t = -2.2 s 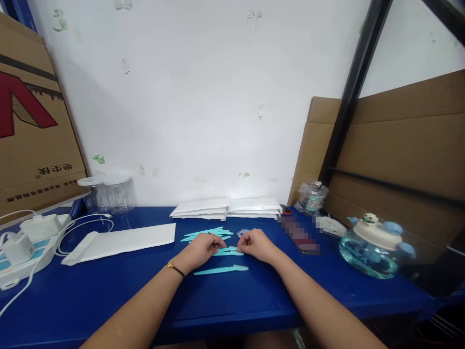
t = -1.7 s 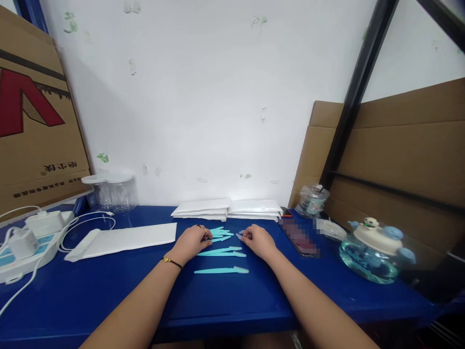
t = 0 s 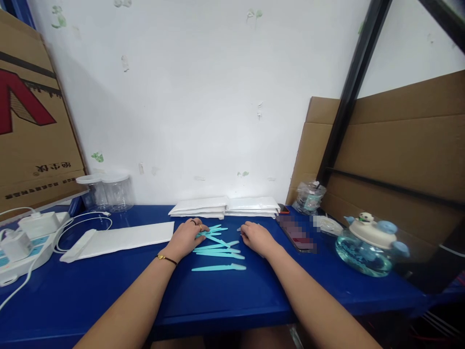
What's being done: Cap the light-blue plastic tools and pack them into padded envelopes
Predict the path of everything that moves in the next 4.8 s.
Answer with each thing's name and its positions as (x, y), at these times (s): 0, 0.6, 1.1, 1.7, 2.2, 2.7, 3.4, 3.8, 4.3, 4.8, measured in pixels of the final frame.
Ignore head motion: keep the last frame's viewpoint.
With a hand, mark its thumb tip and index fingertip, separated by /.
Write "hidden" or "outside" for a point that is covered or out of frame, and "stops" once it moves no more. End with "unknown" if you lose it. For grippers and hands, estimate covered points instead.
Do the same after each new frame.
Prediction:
light-blue plastic tool: hidden hidden hidden hidden hidden (208, 230) (216, 230) (219, 232) (221, 241) hidden
clear plastic cap: hidden (258, 255) (258, 255) (258, 255) (263, 257) (267, 255) (238, 225) (234, 228) (231, 239) hidden
left hand: (205, 236)/(208, 233) (207, 232)/(208, 235) (209, 230)/(208, 233) (213, 236)/(212, 237) (202, 237)/(202, 238) (204, 233)/(203, 234) (214, 233)/(213, 233) (217, 235)/(215, 236) (221, 241)/(220, 242) (198, 233)/(197, 233)
right hand: (245, 235)/(242, 236) (242, 224)/(244, 227) (239, 224)/(240, 229) (234, 229)/(236, 232) (257, 258)/(255, 253) (274, 262)/(269, 253) (243, 224)/(245, 224) (238, 227)/(239, 228) (231, 237)/(234, 237) (260, 228)/(260, 227)

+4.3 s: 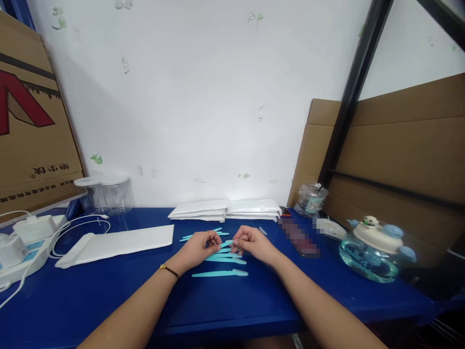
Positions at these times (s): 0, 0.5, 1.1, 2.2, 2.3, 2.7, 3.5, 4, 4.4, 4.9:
light-blue plastic tool: hidden (205, 235) (212, 229) (219, 243) (219, 243) hidden hidden hidden hidden hidden
light-blue plastic tool: hidden hidden hidden (208, 238) (208, 237) (210, 240) (216, 236) (218, 237) hidden hidden
clear plastic cap: (263, 231) (262, 230) (248, 227) hidden hidden hidden hidden hidden hidden hidden
clear plastic cap: (243, 232) (243, 232) (243, 232) (243, 232) (243, 232) (242, 232) (237, 232) (233, 236) hidden hidden
left hand: (222, 246)/(221, 246) (198, 237)/(198, 237) (206, 231)/(205, 234) (206, 239)/(207, 237) (205, 240)/(205, 238) (204, 240)/(203, 243) (209, 234)/(207, 237) (212, 235)/(210, 238) (197, 234)/(198, 228) (201, 232)/(201, 234)
right hand: (233, 242)/(236, 241) (262, 231)/(262, 231) (250, 229)/(251, 229) (252, 232)/(246, 228) (248, 235)/(243, 231) (247, 233)/(244, 235) (242, 230)/(240, 232) (236, 237)/(235, 237) (262, 227)/(261, 224) (255, 232)/(255, 233)

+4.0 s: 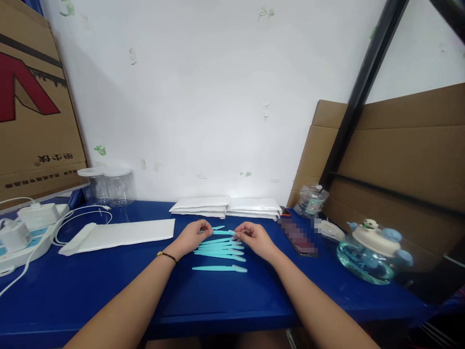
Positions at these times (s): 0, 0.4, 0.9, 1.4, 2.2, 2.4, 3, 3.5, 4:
white padded envelope: (121, 235) (121, 235) (121, 235) (121, 235) (121, 235) (121, 235) (121, 235) (114, 241) (152, 258)
bunch of light-blue plastic tools: hidden hidden hidden hidden (221, 250) (224, 251) (223, 262) (233, 249) (267, 254)
clear plastic cap: hidden hidden (252, 228) (239, 226) (234, 234) hidden hidden hidden hidden
left hand: (213, 231)/(210, 233) (198, 229)/(198, 224) (202, 227)/(202, 230) (205, 224)/(203, 234) (214, 227)/(212, 238) (222, 247)/(221, 233) (219, 274)/(223, 268) (175, 245)/(168, 229) (151, 291)/(157, 272)
right hand: (237, 233)/(236, 233) (262, 225)/(261, 223) (255, 230)/(254, 231) (243, 228)/(240, 228) (236, 237)/(234, 238) (235, 242)/(232, 241) (235, 270)/(229, 263) (241, 271)/(237, 266) (256, 259)/(254, 269)

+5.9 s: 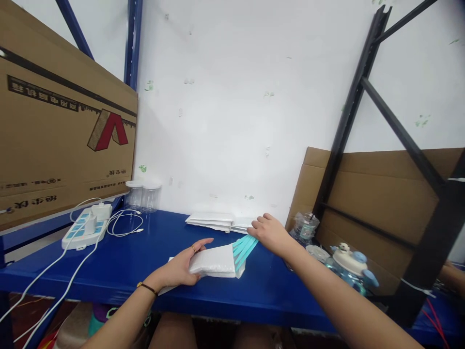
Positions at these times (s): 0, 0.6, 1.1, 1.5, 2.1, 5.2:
white padded envelope: (206, 264) (213, 255) (220, 251) (231, 248) (225, 237) hidden
bunch of light-blue plastic tools: (244, 248) (244, 228) (246, 223) hidden hidden hidden
left hand: (199, 279)/(213, 241) (213, 268)/(217, 237) (225, 262)/(224, 233) (235, 259)/(227, 230) (229, 253)/(215, 223) unknown
right hand: (255, 230)/(255, 233) (258, 209)/(259, 214) (254, 206)/(256, 211) (236, 215)/(239, 220) (238, 221)/(247, 192) (245, 275)/(249, 237)

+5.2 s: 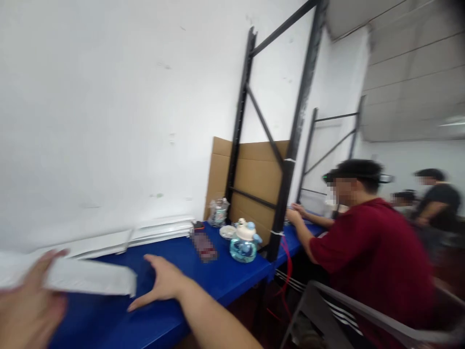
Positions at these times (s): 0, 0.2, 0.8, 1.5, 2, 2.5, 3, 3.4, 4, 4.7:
white padded envelope: hidden (83, 271) (45, 252) outside outside stops
bunch of light-blue plastic tools: hidden (145, 288) (118, 300) (132, 296) (132, 296) hidden hidden hidden hidden hidden
light-blue plastic tool: hidden hidden hidden (94, 305) (113, 288) (121, 265) (112, 269) (112, 269) hidden hidden
right hand: (133, 319)/(147, 256) (128, 323)/(145, 261) (128, 304)/(129, 285) (166, 263)/(160, 264) (152, 282)/(148, 283) (137, 258)/(136, 262) (141, 269)/(141, 269) (138, 273)/(142, 274) (141, 277)/(146, 276) (149, 284)/(152, 280)

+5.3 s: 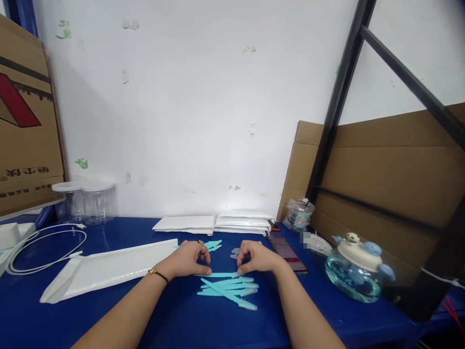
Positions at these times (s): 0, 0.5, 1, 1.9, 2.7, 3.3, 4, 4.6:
light-blue plastic tool: hidden hidden hidden hidden (226, 291) (226, 291) (226, 292) (215, 255)
left hand: (209, 271)/(207, 265) (199, 252)/(198, 251) (215, 273)/(211, 271) (209, 259)/(207, 254) (208, 259)/(201, 260) (220, 283)/(215, 278) (221, 298)/(220, 286) (206, 257)/(205, 263)
right hand: (238, 272)/(240, 264) (240, 251)/(244, 252) (239, 279)/(239, 273) (241, 253)/(242, 254) (239, 253)/(244, 262) (248, 285)/(247, 277) (251, 298)/(248, 287) (247, 254)/(246, 254)

